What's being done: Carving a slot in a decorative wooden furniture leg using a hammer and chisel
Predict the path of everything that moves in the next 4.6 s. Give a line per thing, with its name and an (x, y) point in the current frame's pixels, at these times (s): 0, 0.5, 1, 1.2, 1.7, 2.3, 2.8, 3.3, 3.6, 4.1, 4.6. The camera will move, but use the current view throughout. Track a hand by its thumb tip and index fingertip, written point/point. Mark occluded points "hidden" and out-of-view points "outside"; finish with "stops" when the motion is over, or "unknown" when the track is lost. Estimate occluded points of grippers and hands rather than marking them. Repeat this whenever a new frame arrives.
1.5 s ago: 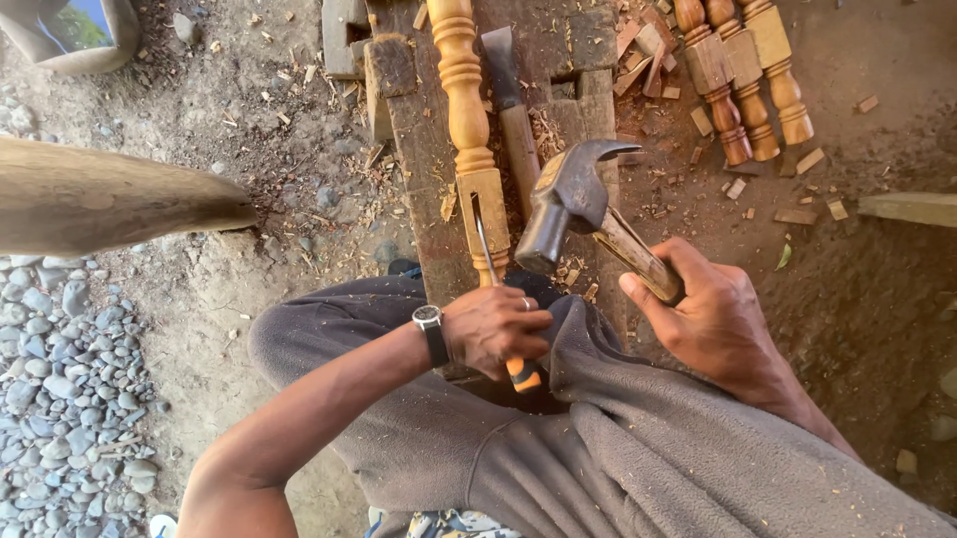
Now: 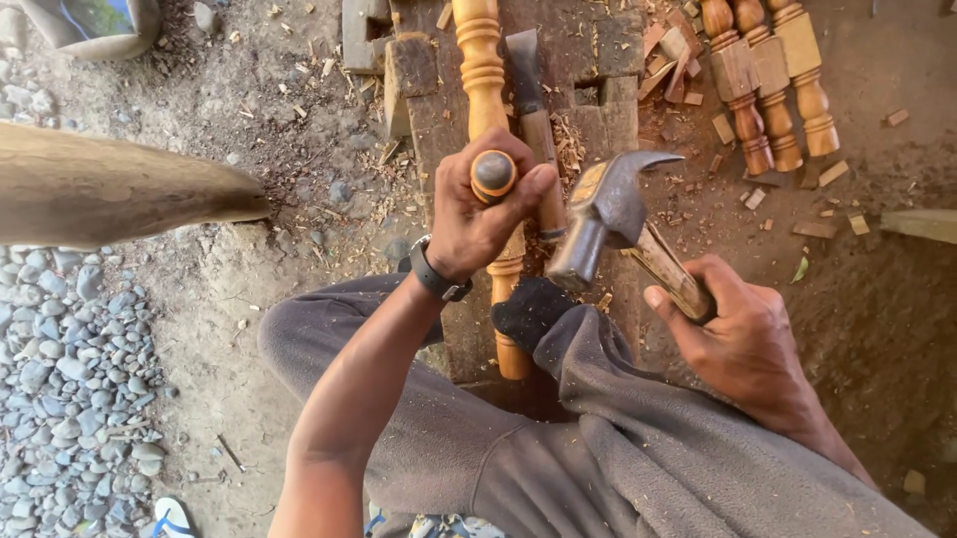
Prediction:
claw hammer with wooden handle: (636, 239) (637, 242) (675, 235) (595, 230) (598, 209) (625, 214) (678, 238) (604, 216) (616, 216) (631, 216) (679, 207)
narrow chisel with orange and black handle: (493, 179) (492, 189) (518, 216) (501, 221) (500, 183) (496, 156) (506, 239) (495, 111) (491, 121) (509, 192) (519, 210)
left hand: (552, 183)/(532, 183) (544, 195)/(524, 203) (563, 218)/(532, 233) (547, 255)/(533, 235) (555, 191)/(529, 201) (541, 175)/(535, 177) (546, 252)/(526, 258) (537, 98)/(524, 116) (522, 150)/(508, 146) (546, 211)/(557, 208) (556, 228)/(537, 231)
right hand: (659, 301)/(677, 303) (657, 302)/(674, 298) (691, 255)/(701, 252) (676, 269)/(679, 272) (682, 249)/(688, 257) (687, 268)/(699, 260) (703, 285)/(726, 288) (671, 265)/(679, 255) (675, 271)/(689, 259) (685, 272)/(699, 258) (711, 263)/(740, 280)

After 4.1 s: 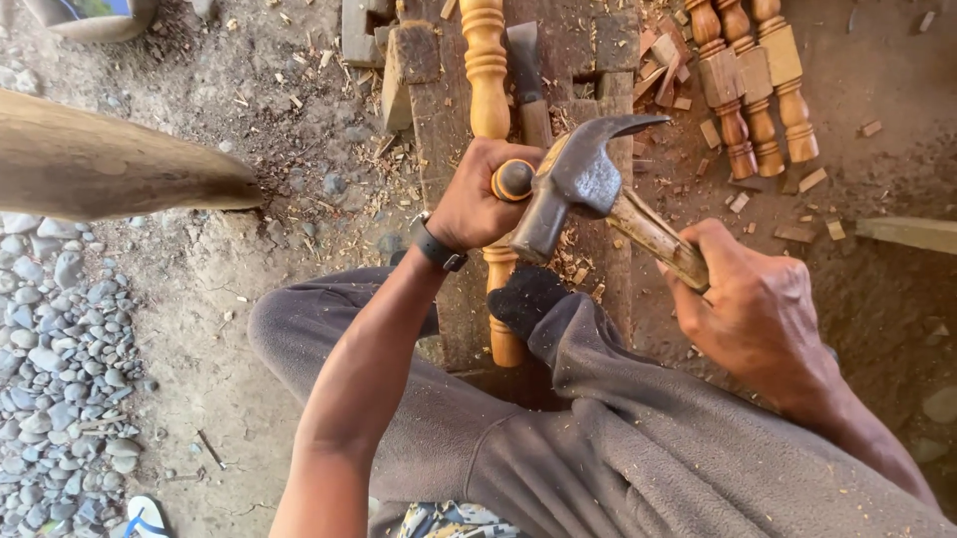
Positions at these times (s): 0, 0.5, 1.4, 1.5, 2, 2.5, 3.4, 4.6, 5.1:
claw hammer with wooden handle: (625, 211) (672, 200) (606, 211) (610, 198) (617, 213) (632, 195) (601, 195) (663, 182) (907, 263)
narrow chisel with orange and black handle: (510, 182) (519, 201) (511, 199) (518, 144) (499, 125) (506, 156) (507, 180) (509, 170) (526, 211)
left hand: (546, 201)/(556, 199) (554, 219)/(536, 222) (561, 217)/(545, 213) (554, 137)/(545, 151) (533, 149)/(518, 147) (547, 184)/(535, 192) (557, 201)/(551, 195) (554, 182)/(530, 194) (563, 222)/(539, 225)
right hand: (676, 265)/(689, 252) (702, 254)/(729, 269) (683, 251)/(685, 252) (656, 257)/(672, 255) (655, 270)/(670, 262) (664, 263)/(680, 260) (699, 203)/(717, 194) (679, 252)/(699, 256) (755, 258)/(786, 292)

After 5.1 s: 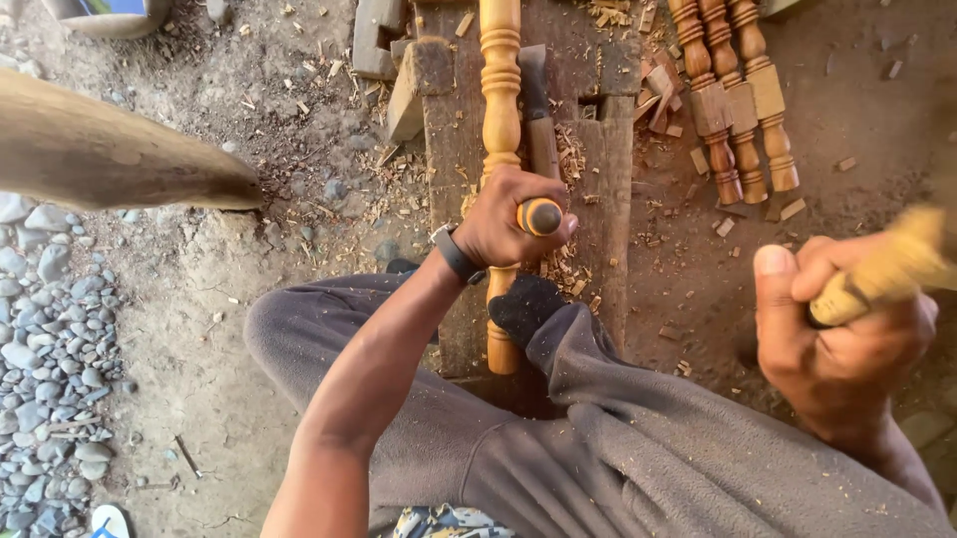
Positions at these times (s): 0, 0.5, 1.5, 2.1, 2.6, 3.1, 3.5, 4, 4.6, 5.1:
claw hammer with wooden handle: (890, 269) (602, 229) (632, 196) (879, 222) (603, 198) (619, 198) (654, 186) (648, 184) (669, 238) (719, 192)
narrow chisel with orange and black handle: (534, 218) (529, 200) (520, 165) (515, 174) (515, 137) (526, 147) (488, 124) (513, 188) (515, 210) (514, 198)
left hand: (569, 229)/(546, 232) (562, 233)/(553, 220) (560, 186)/(542, 189) (550, 198)/(540, 197) (566, 148)/(557, 121) (531, 182)/(533, 178) (545, 144)/(521, 151) (552, 203)/(529, 207) (553, 220)/(525, 224) (549, 221)/(532, 218)
right hand: (750, 265)/(780, 296) (673, 257)/(679, 262) (651, 264)/(667, 260) (767, 225)/(791, 245) (642, 268)/(652, 252) (646, 261)/(662, 257) (660, 256)/(678, 255) (661, 251)/(680, 253) (675, 275)/(697, 277) (729, 242)/(738, 248)

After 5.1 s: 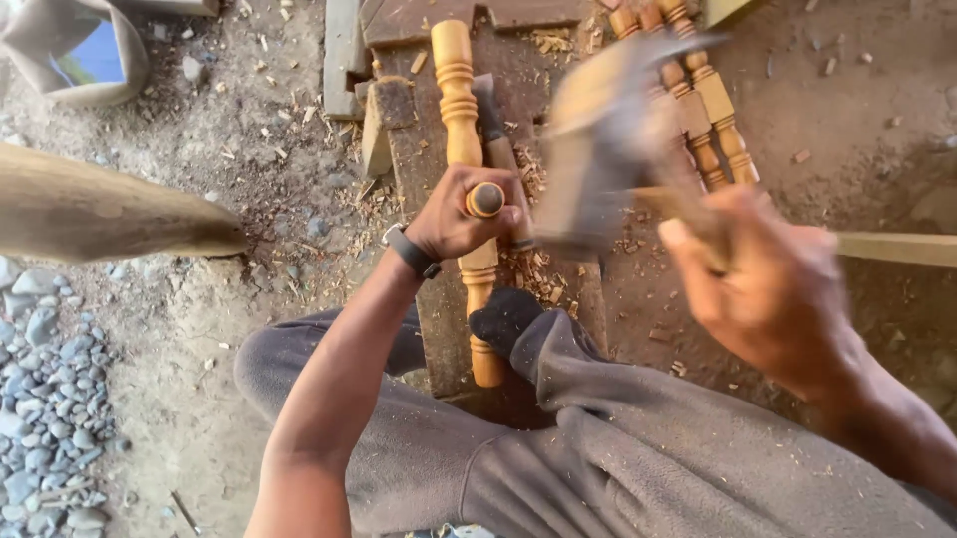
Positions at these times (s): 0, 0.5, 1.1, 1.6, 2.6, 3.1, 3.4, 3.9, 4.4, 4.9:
claw hammer with wooden handle: (665, 172) (567, 194) (589, 187) (596, 191) (617, 201) (614, 203) (617, 205) (709, 198) (564, 207) (584, 198)
narrow chisel with orange and black handle: (481, 202) (471, 178) (458, 151) (434, 260) (426, 153) (429, 146) (434, 147) (482, 179) (502, 253) (465, 141)
left hand: (516, 219)/(501, 219) (534, 186)/(514, 187) (486, 174)/(476, 175) (489, 229)/(435, 171) (467, 174)/(457, 124) (470, 129)/(458, 134) (485, 136)/(472, 150) (521, 179)/(506, 190) (533, 229)/(527, 231) (502, 160)/(488, 164)
right hand: (682, 218)/(689, 222) (609, 258)/(616, 239) (623, 252)/(627, 247) (620, 260)/(631, 249) (626, 257)/(644, 256) (627, 251)/(644, 244) (630, 252)/(646, 242) (684, 212)/(704, 225) (610, 250)/(615, 235) (615, 246)/(628, 236)

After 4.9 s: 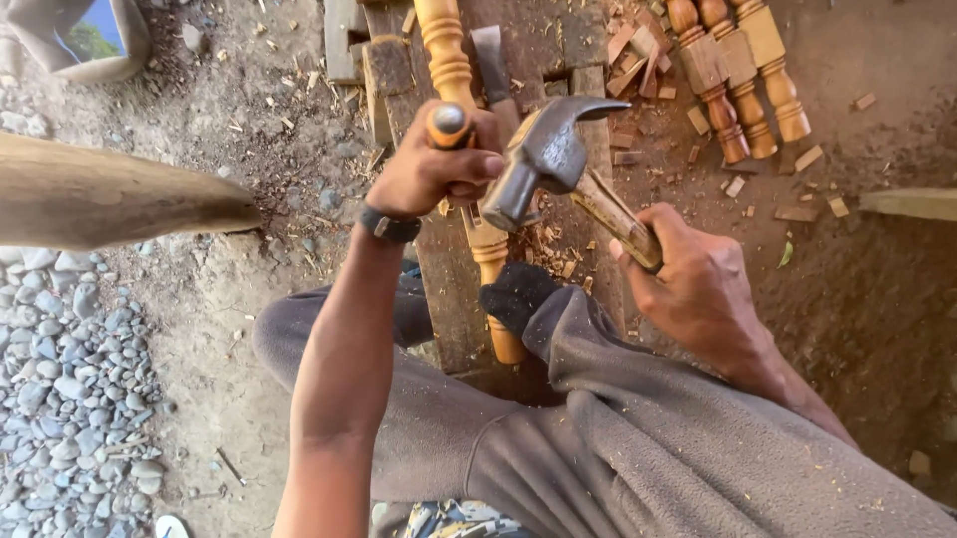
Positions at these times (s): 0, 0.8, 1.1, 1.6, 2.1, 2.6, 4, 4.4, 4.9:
claw hammer with wooden handle: (591, 193) (606, 192) (616, 260) (580, 218) (564, 209) (593, 213) (641, 201) (609, 194) (664, 199)
narrow chisel with orange and black handle: (452, 140) (438, 162) (475, 199) (474, 192) (467, 128) (494, 197) (431, 140) (426, 150) (419, 165)
left hand: (493, 161)/(479, 165) (495, 162)/(481, 175) (517, 193)/(501, 200) (522, 227)/(505, 213) (517, 135)/(497, 148) (548, 221)/(533, 216) (485, 157)/(477, 162) (535, 208)/(555, 190) (493, 171)/(468, 140)
right hand: (623, 246)/(638, 235) (625, 247)/(640, 241) (642, 244)/(652, 261) (656, 234)/(651, 234) (627, 256)/(629, 245) (642, 248)/(649, 245) (655, 253)/(667, 252) (615, 240)/(635, 241) (642, 244)/(655, 260)

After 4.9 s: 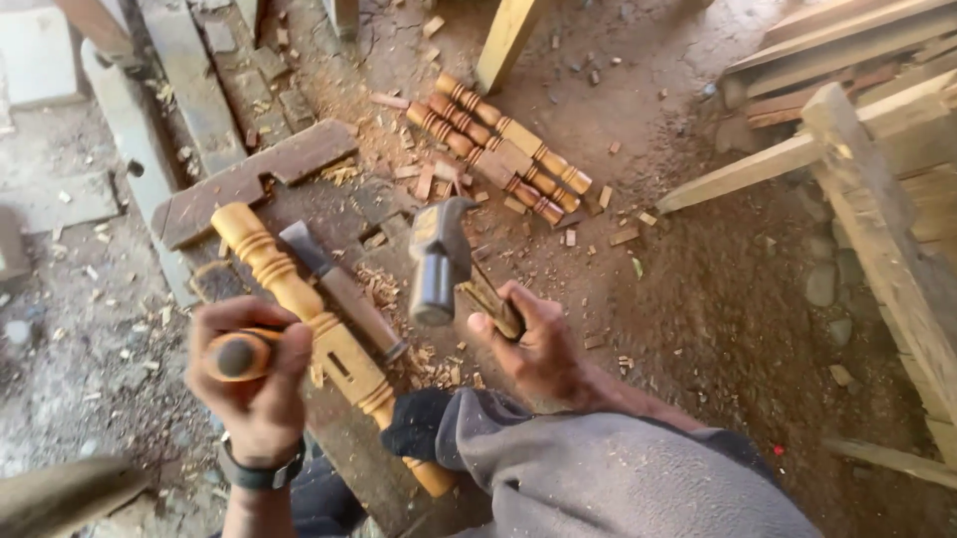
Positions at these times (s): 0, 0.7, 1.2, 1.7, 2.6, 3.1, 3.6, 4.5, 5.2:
claw hammer with wooden handle: (473, 281) (492, 273) (489, 282) (409, 336) (428, 320) (451, 302) (466, 287) (454, 298) (452, 300)
narrow chisel with orange and black handle: (247, 356) (248, 373) (272, 338) (342, 378) (423, 424) (395, 365) (416, 434) (397, 422) (410, 417)
left hand: (312, 331)/(282, 318) (229, 342)/(243, 342) (301, 314)/(304, 331) (389, 360)/(381, 345) (463, 476)/(458, 458) (457, 395)/(449, 385) (482, 454)/(462, 455) (450, 415)/(430, 429) (449, 457)/(451, 436)
right hand: (477, 320)/(492, 326) (485, 325)/(497, 315) (484, 329)/(499, 324) (471, 325)/(481, 322) (473, 354)/(480, 351) (478, 339)/(492, 334) (478, 340)/(497, 338) (476, 341)/(491, 337) (479, 338)/(491, 330)

